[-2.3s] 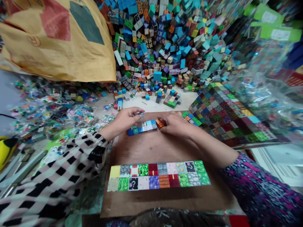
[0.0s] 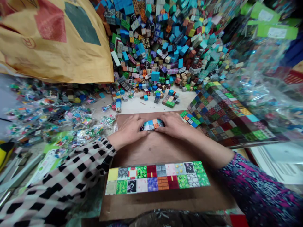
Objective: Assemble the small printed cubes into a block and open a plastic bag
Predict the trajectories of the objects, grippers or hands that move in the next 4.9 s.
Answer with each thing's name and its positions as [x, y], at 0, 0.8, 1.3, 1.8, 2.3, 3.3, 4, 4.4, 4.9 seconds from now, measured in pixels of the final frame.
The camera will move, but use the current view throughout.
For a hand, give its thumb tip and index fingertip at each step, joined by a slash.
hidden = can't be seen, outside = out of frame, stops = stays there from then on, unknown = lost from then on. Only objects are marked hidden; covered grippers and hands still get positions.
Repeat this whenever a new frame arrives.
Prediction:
two-row strip of printed cubes: [147, 126] [146, 126] [147, 126] [147, 126] [148, 126] [148, 128] [155, 124] [161, 179] [158, 187]
orange patterned cube pair: [156, 124] [156, 124] [156, 124] [156, 124] [155, 124] [157, 126] [170, 122] [186, 168] [180, 176]
turquoise and gray cube pair: [160, 123] [160, 123] [160, 123] [160, 123] [160, 123] [161, 126] [177, 121] [198, 172] [191, 180]
gray patterned cube: [170, 129] [170, 129] [170, 129] [169, 129] [168, 125] [166, 128] [184, 124] [214, 183] [204, 188]
gray stone-print cube: hidden hidden [174, 111] [172, 124] [167, 121] [166, 124] [183, 119] [205, 166] [198, 174]
left hand: [147, 131]/[145, 124] [147, 132]/[146, 124] [148, 131]/[146, 124] [148, 132]/[145, 125] [144, 133]/[143, 122] [131, 135]/[137, 127] [134, 131]/[138, 119] [127, 183]/[136, 157] [125, 200]/[137, 169]
right hand: [156, 128]/[158, 122] [178, 103]/[175, 102] [176, 112]/[171, 111] [172, 126]/[167, 124] [171, 123]/[165, 122] [161, 130]/[160, 126] [173, 129]/[167, 118] [193, 179]/[179, 156] [185, 187]/[175, 165]

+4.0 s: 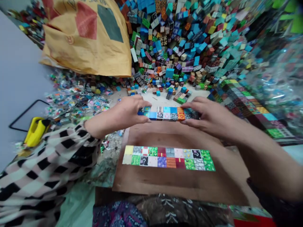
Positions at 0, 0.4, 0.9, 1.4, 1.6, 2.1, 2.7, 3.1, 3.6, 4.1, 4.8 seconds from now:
two-row strip of printed cubes: [167, 113] [171, 147] [166, 157] [165, 156] [164, 154] [162, 154] [161, 152] [161, 154] [162, 157] stops
orange patterned cube pair: [181, 114] [193, 149] [186, 157] [185, 158] [183, 156] [182, 153] [180, 152] [181, 154] [181, 158] stops
turquoise and gray cube pair: [187, 113] [204, 151] [196, 160] [195, 161] [193, 159] [193, 156] [191, 155] [192, 157] stops
gray patterned cube: [195, 116] [217, 157] [208, 164] [207, 167] [205, 165] [205, 162] [203, 162] [204, 163] stops
gray stone-print cube: [194, 111] [212, 147] [204, 156] [202, 158] [201, 156] [204, 153] [202, 154] [203, 155] [201, 153] stops
blue and pink cube pair: hidden hidden hidden hidden hidden hidden hidden hidden hidden [131, 96] [139, 97]
small multicolored cube cluster: hidden hidden hidden hidden hidden hidden hidden hidden hidden [130, 101] [143, 100]
left hand: [146, 119]/[151, 109] [141, 154]/[150, 136] [138, 169]/[148, 147] [124, 162]/[139, 144] [123, 162]/[138, 143] [126, 158]/[135, 140] [125, 156]/[132, 137] [126, 161]/[134, 139] [120, 137]/[124, 121] [133, 107]/[131, 99] [144, 102]/[140, 94]
right hand: [183, 120]/[178, 110] [199, 156]/[188, 140] [190, 166]/[182, 150] [189, 167]/[181, 148] [188, 164]/[181, 149] [203, 174]/[198, 138] [199, 169]/[192, 145] [194, 170]/[188, 144] [228, 155]/[218, 138] [208, 163]/[204, 153] unknown

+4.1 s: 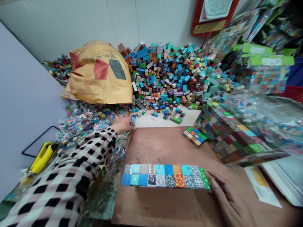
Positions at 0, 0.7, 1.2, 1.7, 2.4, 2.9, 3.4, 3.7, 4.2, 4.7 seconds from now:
blue and pink cube pair: [134, 119] [141, 119] [152, 122] stops
small multicolored cube cluster: [133, 122] [144, 121] [160, 120] stops
small cube group with yellow cube: hidden hidden hidden [142, 117] [148, 119] stops
left hand: [135, 128]/[133, 121] [145, 123]/[142, 116] [133, 116]/[133, 111] [144, 121]/[142, 114] [149, 119]/[150, 116] [145, 120]/[146, 116] [150, 123]/[150, 116] [147, 123]/[149, 116] [150, 125]/[152, 118] [153, 124]/[152, 120]

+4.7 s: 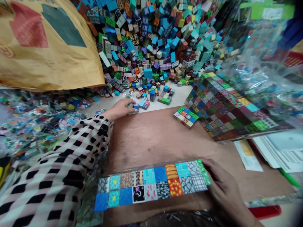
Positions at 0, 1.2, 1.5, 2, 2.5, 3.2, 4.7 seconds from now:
gray patterned cube: [199, 183] [199, 183] [199, 183] [199, 183] [199, 183] [193, 169] hidden
blue and pink cube pair: [135, 107] outside outside outside [242, 199] [210, 176] hidden
right hand: [203, 168]/[196, 161] [222, 173]/[212, 165] outside outside outside/[243, 185] [215, 201]/[205, 152] [139, 217]/[120, 169]

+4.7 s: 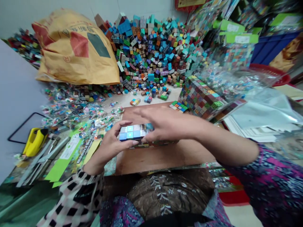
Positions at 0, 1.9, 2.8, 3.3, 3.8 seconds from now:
two-row strip of printed cubes: [147, 130] [153, 130] stops
left hand: [137, 141]/[131, 123] [122, 131]/[132, 129] [118, 124]/[131, 127] [117, 131]/[126, 128] [125, 132]/[129, 127]
right hand: [143, 138]/[134, 118] [192, 120]/[170, 119] [183, 117]/[172, 119] [191, 125]/[172, 126] [186, 125]/[171, 126]

